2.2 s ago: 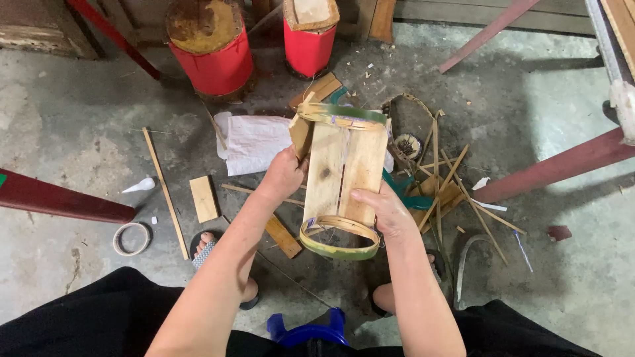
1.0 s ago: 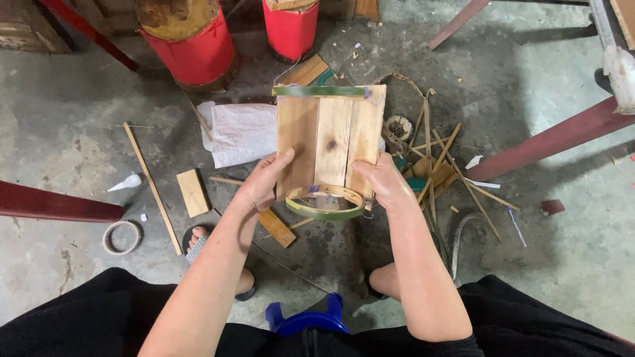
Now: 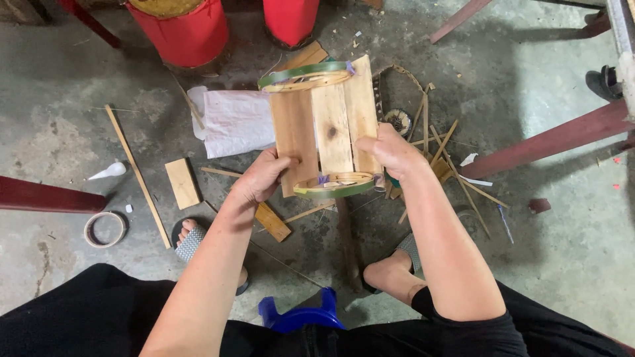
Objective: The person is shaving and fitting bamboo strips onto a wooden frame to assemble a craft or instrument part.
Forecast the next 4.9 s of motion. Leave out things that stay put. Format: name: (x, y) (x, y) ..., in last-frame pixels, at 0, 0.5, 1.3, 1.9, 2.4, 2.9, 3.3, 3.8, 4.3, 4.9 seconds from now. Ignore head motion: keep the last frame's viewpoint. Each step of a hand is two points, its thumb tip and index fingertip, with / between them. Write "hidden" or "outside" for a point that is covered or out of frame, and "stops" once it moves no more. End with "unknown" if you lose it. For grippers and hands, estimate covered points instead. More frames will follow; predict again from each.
wooden slat frame with bamboo hoops: (329, 129) (324, 133) (307, 130) (315, 124) (311, 121) (308, 120) (314, 124) (327, 122) (369, 108) (342, 117)
reddish-brown wooden slat: (294, 137) (292, 138) (284, 140) (291, 136) (289, 131) (286, 131) (293, 136) (301, 136) (342, 115) (325, 120)
left hand: (301, 160)/(306, 150) (293, 154)/(294, 143) (303, 155)/(298, 142) (308, 148)/(302, 134) (310, 145)/(304, 133) (306, 142)/(302, 129) (311, 147)/(306, 135) (315, 149)/(311, 137) (327, 194)/(333, 145) (338, 169)/(334, 154)
right hand: (358, 143)/(355, 138) (352, 146)/(348, 144) (346, 121)/(343, 131) (328, 178)/(331, 158) (317, 166)/(325, 164) (308, 158)/(316, 153) (321, 169)/(319, 166) (322, 166)/(327, 151) (355, 153)/(364, 144) (335, 166)/(344, 157)

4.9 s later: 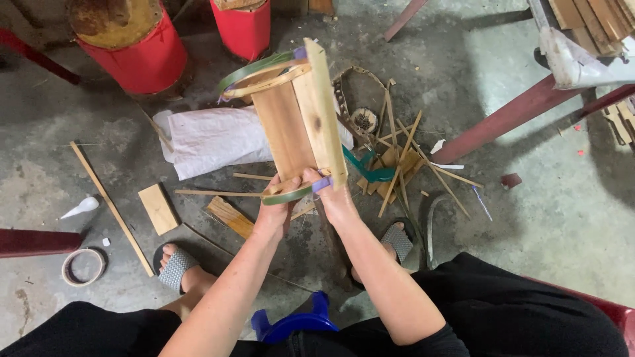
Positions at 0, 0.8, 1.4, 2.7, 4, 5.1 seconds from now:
wooden slat frame with bamboo hoops: (300, 124) (286, 124) (311, 141) (310, 161) (268, 197) (272, 198)
reddish-brown wooden slat: (284, 129) (269, 123) (282, 135) (281, 145) (251, 187) (252, 178)
left hand: (302, 174)/(298, 160) (287, 171)/(284, 156) (289, 173)/(287, 164) (277, 177)/(276, 174) (254, 202)/(251, 194) (245, 177)/(251, 167)
right hand: (300, 171)/(308, 162) (298, 187)/(304, 169) (358, 148)/(357, 116) (380, 142)/(366, 126) (287, 189)/(298, 171) (293, 197)/(293, 172)

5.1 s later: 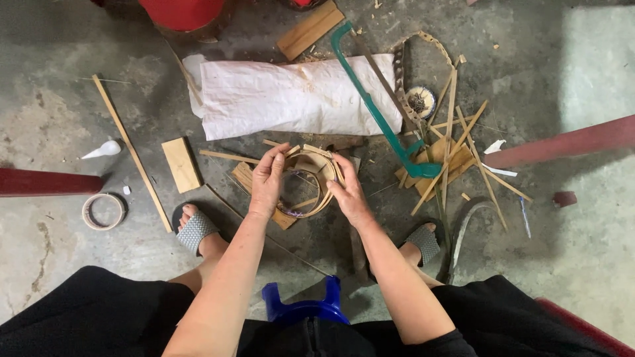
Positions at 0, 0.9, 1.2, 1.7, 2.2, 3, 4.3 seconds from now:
left hand: (281, 154)/(288, 143) (273, 145)/(289, 139) (263, 144)/(279, 136) (241, 149)/(262, 139) (286, 183)/(277, 173) (276, 176)/(273, 174) (285, 179)/(279, 175)
right hand: (328, 183)/(333, 154) (325, 179)/(329, 151) (327, 177)/(330, 152) (331, 176)/(334, 151) (335, 175)/(337, 152) (331, 176)/(331, 154) (340, 161)/(329, 149)

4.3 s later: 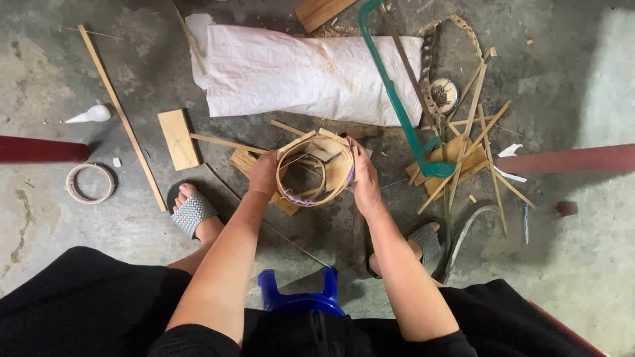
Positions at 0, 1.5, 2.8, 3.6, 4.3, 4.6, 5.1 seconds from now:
wooden slat frame with bamboo hoops: (315, 169) (376, 133) (369, 105) (369, 111) (363, 107) (369, 110) (364, 108)
reddish-brown wooden slat: (296, 145) (348, 135) (337, 111) (336, 112) (333, 113) (338, 117) (336, 119)
left hand: (289, 162)/(283, 157) (366, 195)/(362, 180) (352, 168)/(350, 157) (351, 170)/(350, 157) (346, 170)/(343, 153) (345, 175)/(345, 157) (345, 176)/(346, 158)
right hand: (359, 155)/(346, 139) (455, 144)/(431, 122) (365, 168)/(373, 159) (371, 173)/(380, 158) (364, 176)/(370, 171) (361, 177)/(367, 169) (360, 175)/(365, 165)

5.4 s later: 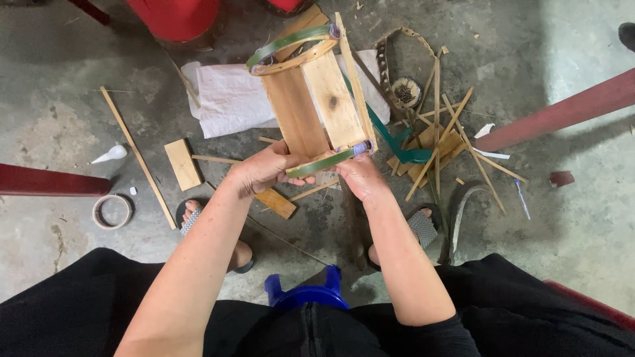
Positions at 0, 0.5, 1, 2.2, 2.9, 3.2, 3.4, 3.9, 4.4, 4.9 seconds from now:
wooden slat frame with bamboo hoops: (316, 99) (315, 99) (333, 91) (263, 65) (270, 63) (270, 60) (276, 54) (291, 51) stops
reddish-brown wooden slat: (295, 111) (295, 112) (312, 103) (253, 77) (264, 73) (265, 70) (270, 66) (280, 61) stops
left hand: (313, 162)/(316, 146) (311, 163)/(314, 150) (311, 169)/(319, 137) (277, 109)/(274, 107) (283, 103)/(278, 101) (286, 101)/(283, 97) (292, 99)/(290, 97) (300, 88)/(293, 91) stops
right hand: (325, 157)/(328, 149) (322, 157)/(325, 145) (334, 144)/(343, 129) (424, 110)/(424, 105) (408, 100)/(411, 100) (413, 95)/(415, 95) (408, 98)/(408, 100) (415, 91)/(419, 91) (417, 87)/(420, 82) (405, 103)/(411, 99)

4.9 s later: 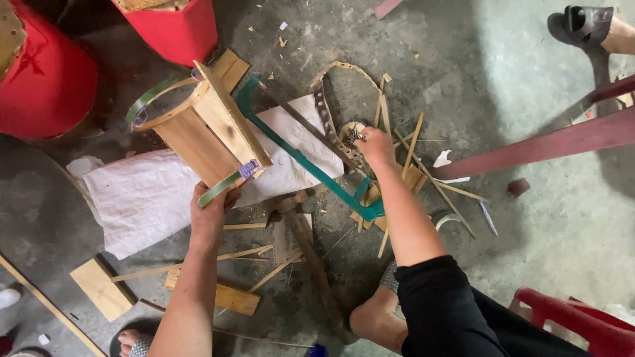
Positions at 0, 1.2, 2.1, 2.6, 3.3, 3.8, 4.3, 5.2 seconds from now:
right hand: (354, 141)/(358, 134) (357, 130)/(363, 123) (355, 144)/(356, 146) (355, 143)/(359, 147) (357, 168)/(352, 164) (245, 190)/(241, 186) (240, 179)/(240, 179) (242, 180)/(240, 176)

